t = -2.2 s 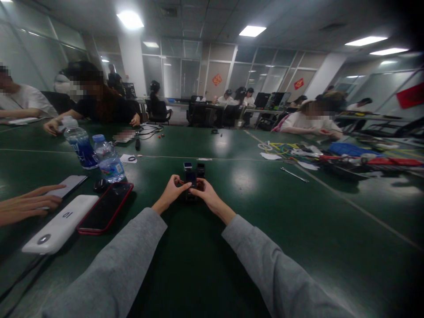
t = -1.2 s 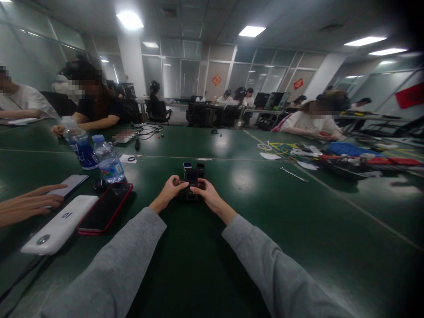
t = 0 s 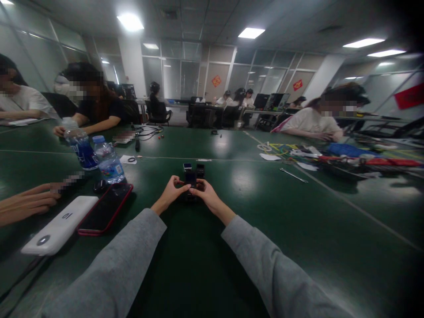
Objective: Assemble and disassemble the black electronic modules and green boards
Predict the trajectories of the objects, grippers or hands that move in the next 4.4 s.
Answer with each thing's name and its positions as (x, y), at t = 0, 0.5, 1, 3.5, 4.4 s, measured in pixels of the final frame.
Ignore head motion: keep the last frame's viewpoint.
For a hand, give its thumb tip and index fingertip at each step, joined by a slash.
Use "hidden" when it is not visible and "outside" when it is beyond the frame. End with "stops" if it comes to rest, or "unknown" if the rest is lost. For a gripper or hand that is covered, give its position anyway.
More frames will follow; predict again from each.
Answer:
black module casing: (191, 180) (191, 180) (191, 179) (186, 193) (186, 197)
left hand: (189, 185)/(181, 181) (189, 185)/(181, 182) (188, 184)/(180, 182) (179, 176)/(180, 175) (175, 175)/(179, 175)
right hand: (191, 190)/(195, 181) (191, 190)/(195, 181) (192, 190)/(195, 181) (186, 194)/(187, 185) (182, 210)/(185, 187)

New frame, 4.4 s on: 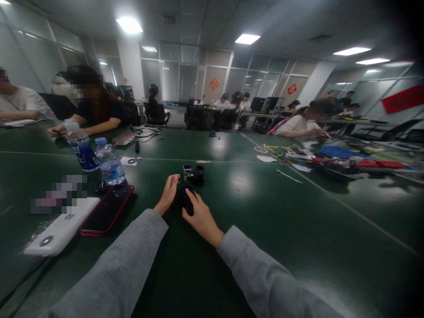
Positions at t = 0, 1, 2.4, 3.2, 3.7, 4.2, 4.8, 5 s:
black module casing: (187, 198) (215, 173) (224, 167) (224, 174) stops
left hand: (176, 176)/(180, 176) (176, 176)/(180, 177) (177, 177)/(181, 177) (178, 177)/(182, 177) (189, 190)/(193, 178) (191, 192)/(196, 183) (188, 190)/(193, 183) (188, 191)/(193, 184)
right hand: (183, 210)/(186, 188) (211, 180)/(216, 169) (220, 173)/(227, 163) (222, 178)/(225, 170) (213, 178)/(212, 170) (200, 184)/(195, 176) stops

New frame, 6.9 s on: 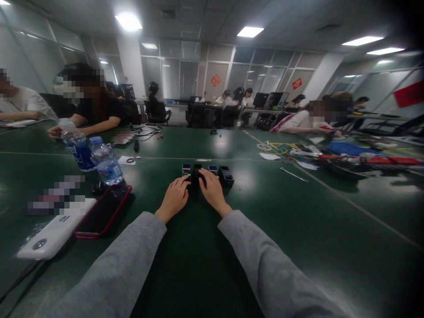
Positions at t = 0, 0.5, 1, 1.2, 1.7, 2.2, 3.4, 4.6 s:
left hand: (186, 190)/(192, 184) (186, 189)/(191, 182) (186, 189)/(191, 182) (187, 189)/(191, 182) (180, 182)/(183, 177) (179, 182)/(182, 177) (169, 184)/(170, 174) (178, 183)/(172, 191)
right hand: (203, 179)/(200, 171) (210, 178)/(212, 175) (210, 177)/(210, 173) (213, 175)/(213, 170) (223, 177)/(226, 171) (222, 174)/(224, 170) (231, 173)/(234, 171) (228, 173)/(230, 178)

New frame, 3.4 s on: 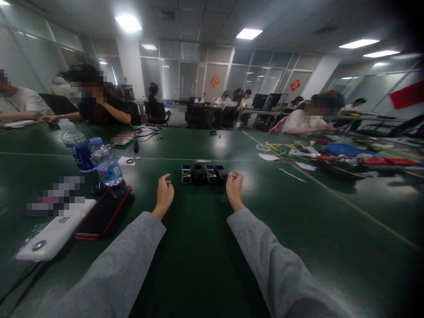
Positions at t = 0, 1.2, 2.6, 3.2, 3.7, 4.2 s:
left hand: (169, 184)/(170, 175) (178, 184)/(172, 191) stops
right hand: (231, 174)/(234, 172) (228, 174)/(230, 178) (201, 187)/(201, 185) stops

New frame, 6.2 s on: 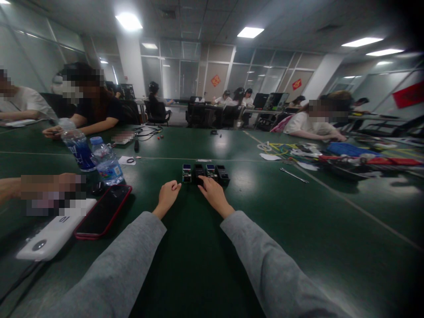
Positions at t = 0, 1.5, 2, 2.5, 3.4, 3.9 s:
left hand: (179, 185)/(175, 191) (182, 187)/(183, 179) stops
right hand: (200, 186)/(199, 177) (197, 188)/(192, 181) (197, 188)/(192, 182) (200, 184)/(199, 176) (221, 175)/(220, 169) (222, 175)/(226, 171)

